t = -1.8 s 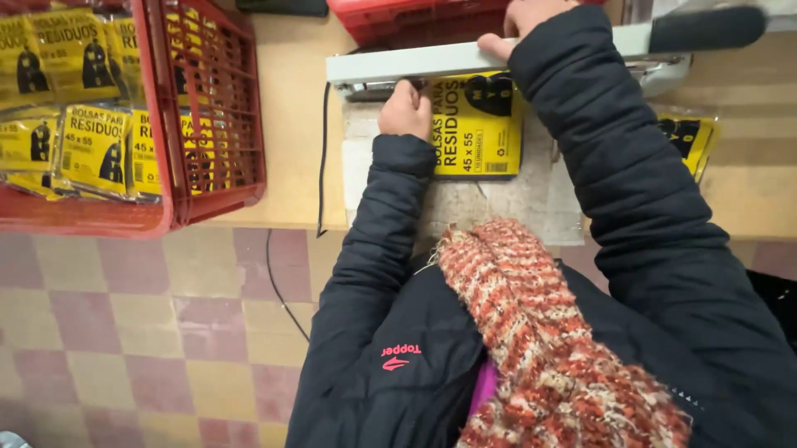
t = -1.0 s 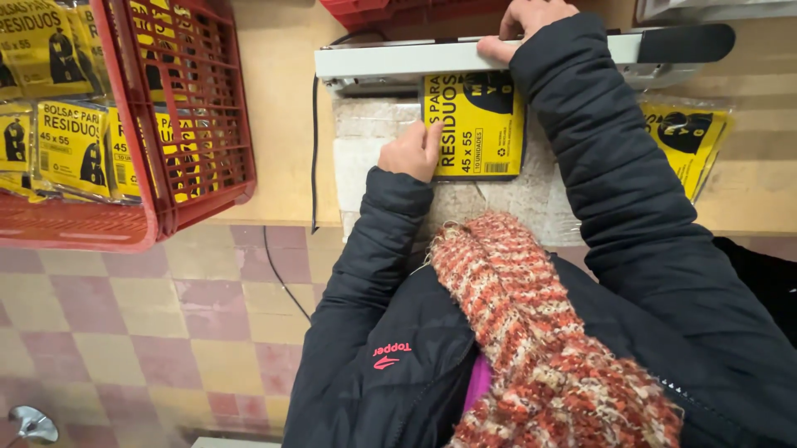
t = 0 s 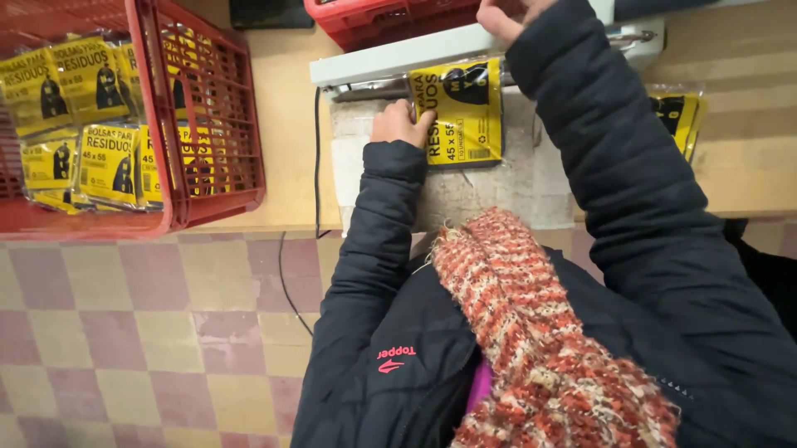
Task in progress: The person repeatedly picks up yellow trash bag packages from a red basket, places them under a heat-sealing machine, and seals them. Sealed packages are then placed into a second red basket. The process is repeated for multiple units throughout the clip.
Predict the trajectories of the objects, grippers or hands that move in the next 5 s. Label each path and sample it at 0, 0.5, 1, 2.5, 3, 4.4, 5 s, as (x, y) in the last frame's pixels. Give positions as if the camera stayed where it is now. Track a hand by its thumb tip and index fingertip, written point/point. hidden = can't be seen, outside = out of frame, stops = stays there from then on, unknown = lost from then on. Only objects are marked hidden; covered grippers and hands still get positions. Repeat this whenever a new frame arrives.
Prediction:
yellow trash bag package: (458, 112) (545, 144) (624, 139) hidden hidden hidden hidden
red plastic shopping basket: (124, 124) (124, 124) (124, 124) (124, 124) (124, 124) (62, 121) (30, 111)
stack of yellow trash bag packages: hidden hidden hidden (31, 102) (31, 102) (66, 85) (61, 80)
left hand: (433, 115)/(410, 120) (523, 150)/(512, 148) (590, 202)/(596, 172) (72, 149)/(60, 157) (53, 103)/(34, 114) (46, 78)/(53, 94) (35, 77)/(40, 81)
right hand: (487, 15)/(491, 9) (562, 155)/(583, 121) (641, 146)/(683, 137) unknown

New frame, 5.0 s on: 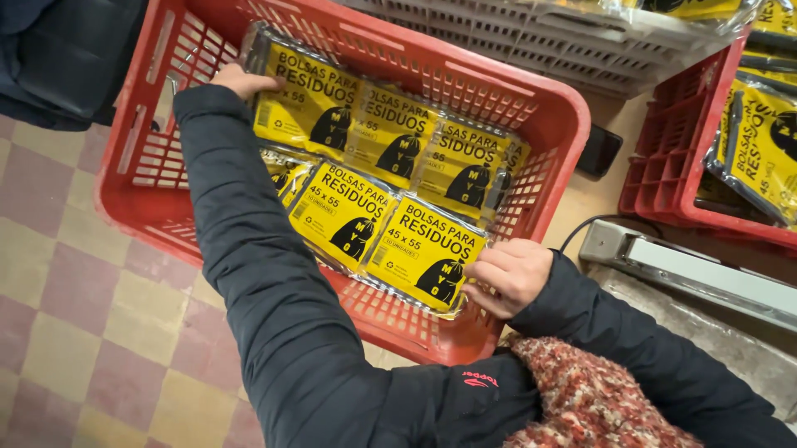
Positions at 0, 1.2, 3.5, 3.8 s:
red plastic shopping basket: (342, 168) (408, 351) (454, 176) (447, 163)
stack of yellow trash bag packages: (305, 100) (512, 323) (530, 273) (530, 273)
stack of yellow trash bag packages: (390, 134) hidden hidden (382, 100)
left hand: (277, 83)/(267, 80) (449, 341)/(404, 301) unknown
right hand: (467, 287)/(472, 275) (591, 380)/(581, 314) (498, 335)/(512, 282) (499, 327)/(512, 277)

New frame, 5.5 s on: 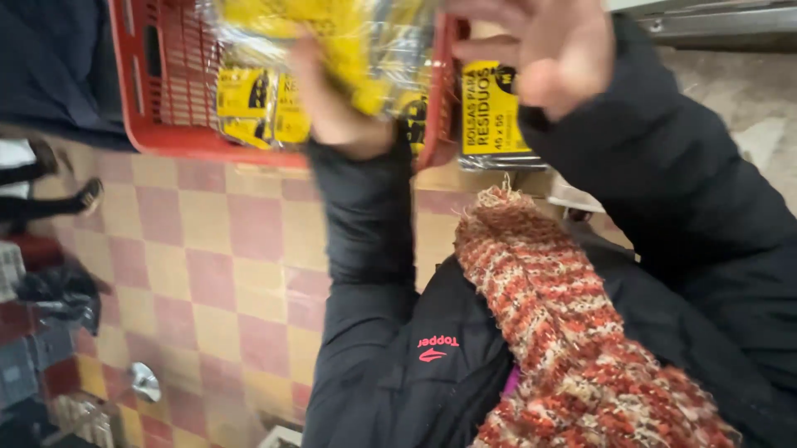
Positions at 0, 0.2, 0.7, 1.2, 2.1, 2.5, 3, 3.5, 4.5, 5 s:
red plastic shopping basket: (286, 68) (286, 68) (286, 68) (286, 68) (253, 56) (250, 55) (261, 76) stops
stack of yellow trash bag packages: (330, 44) (517, 49) outside outside outside stops
stack of yellow trash bag packages: (397, 14) (397, 14) (397, 14) (397, 14) (396, 30) (390, 33) (362, 16) (401, 38) (486, 86) (499, 108)
left hand: (307, 49)/(318, 15) (499, 69)/(497, 33) (541, 24)/(535, 7) (361, 16)/(345, 9) outside outside outside unknown
right hand: (532, 89)/outside (655, 45)/outside unknown

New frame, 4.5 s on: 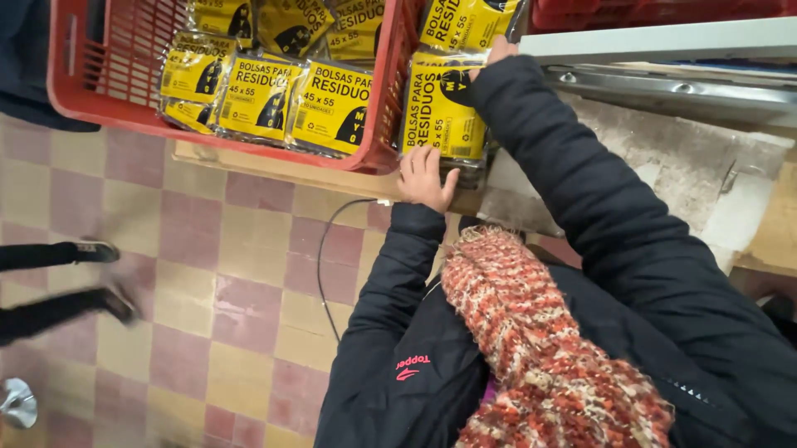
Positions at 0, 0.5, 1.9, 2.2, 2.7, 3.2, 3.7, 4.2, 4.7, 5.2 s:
stack of yellow trash bag packages: (446, 109) (460, 91) stops
yellow trash bag package: (446, 106) (438, 103) (621, 92) stops
yellow trash bag package: hidden hidden (486, 165) (486, 165) (486, 165) (523, 146) (558, 184) (593, 223) (627, 133) (455, 61)
worn white cardboard pad: (641, 174) (641, 174) (641, 174) (641, 174) (641, 174) (641, 174) (641, 174) (641, 174) (641, 174) (646, 127)
left hand: (455, 170)/(435, 150) (450, 147)/(426, 118) (484, 225)/(487, 234) (571, 212)/(576, 217) (782, 275)/(790, 286) (764, 307)/(780, 313) (511, 234)/(504, 223) (451, 217)/(455, 212) (612, 118)/(610, 95) (561, 98)/(553, 68)
right hand: (475, 69)/(494, 41) (460, 88)/(466, 84) (772, 156)/(776, 132) (647, 167)/(645, 158) (643, 127)/(651, 107) (620, 128)/(627, 123) (559, 192)/(565, 186) (650, 232)/(648, 224) (706, 117)/(721, 108) (698, 175)/(733, 156)

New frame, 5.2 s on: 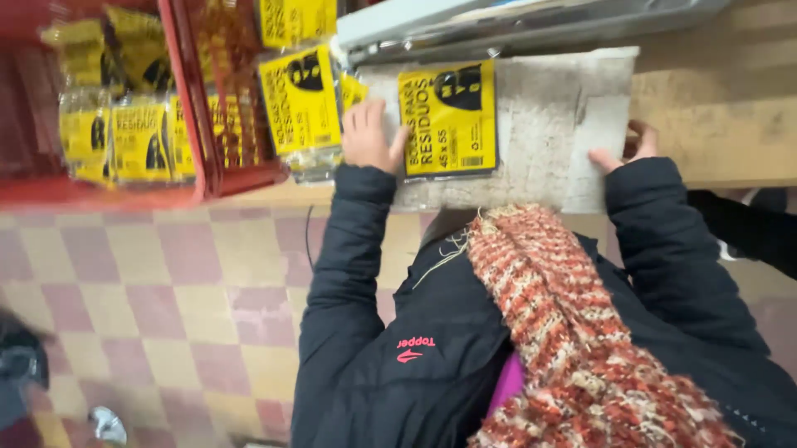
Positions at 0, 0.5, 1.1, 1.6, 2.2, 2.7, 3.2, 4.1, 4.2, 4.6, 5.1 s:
heat sealer lever with black handle: (523, 4) (523, 4) (523, 4) (523, 4) (523, 4) (523, 4) (523, 4) (523, 4) (523, 4) outside (522, 1)
yellow trash bag package: (448, 119) (448, 119) (490, 114) (525, 137) (542, 158) (521, 147) (503, 121) (504, 74) (506, 73) (504, 74) (509, 83)
left hand: (401, 128)/(377, 102) (437, 118)/(413, 87) (447, 66)/(439, 58) (484, 128)/(483, 109) (494, 169)/(495, 158) (479, 137)/(463, 123) (462, 73)/(457, 43) (528, 118)/(516, 57) (527, 116)/(515, 55) (531, 112)/(511, 55) (311, 108)/(293, 108)
right hand: (594, 155)/(633, 122) (592, 109)/(632, 73) (521, 63)/(537, 58) (582, 100)/(616, 76) (597, 110)/(626, 86) (585, 87)/(606, 63) (560, 59)/(559, 52) outside/(573, 0) outside outside outside

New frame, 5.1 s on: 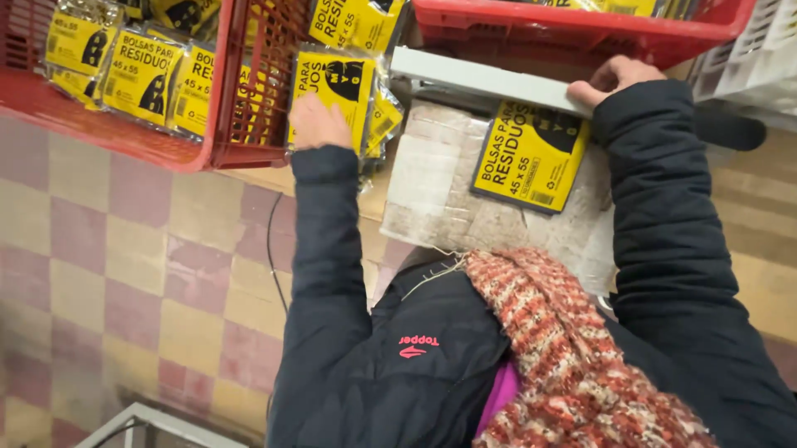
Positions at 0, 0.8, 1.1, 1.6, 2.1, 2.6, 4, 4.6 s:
heat sealer lever with black handle: (573, 100) (581, 105) (578, 108) (586, 111) (629, 112) (629, 112) (617, 92) (573, 99)
yellow trash bag package: (532, 156) (532, 156) (532, 156) (532, 156) (534, 152) (701, 242) (737, 224) (737, 224)
yellow trash bag package: (334, 100) (357, 93) (374, 121) (397, 175) (420, 183) (527, 214) (536, 154) (532, 159)
left hand: (342, 109)/(325, 103) (334, 89)/(320, 77) (346, 115)/(334, 101) (378, 158)/(372, 145) (402, 163)/(396, 152) (497, 194)/(497, 185) (505, 109)/(494, 99) (325, 99)/(298, 97)
right hand: (573, 92)/(598, 85) (574, 95)/(601, 90) (575, 97)/(602, 93) (613, 80)/(631, 75) (559, 148)/(596, 137) (719, 246)/(763, 245) (605, 55)/(625, 66) (572, 83)/(596, 78)

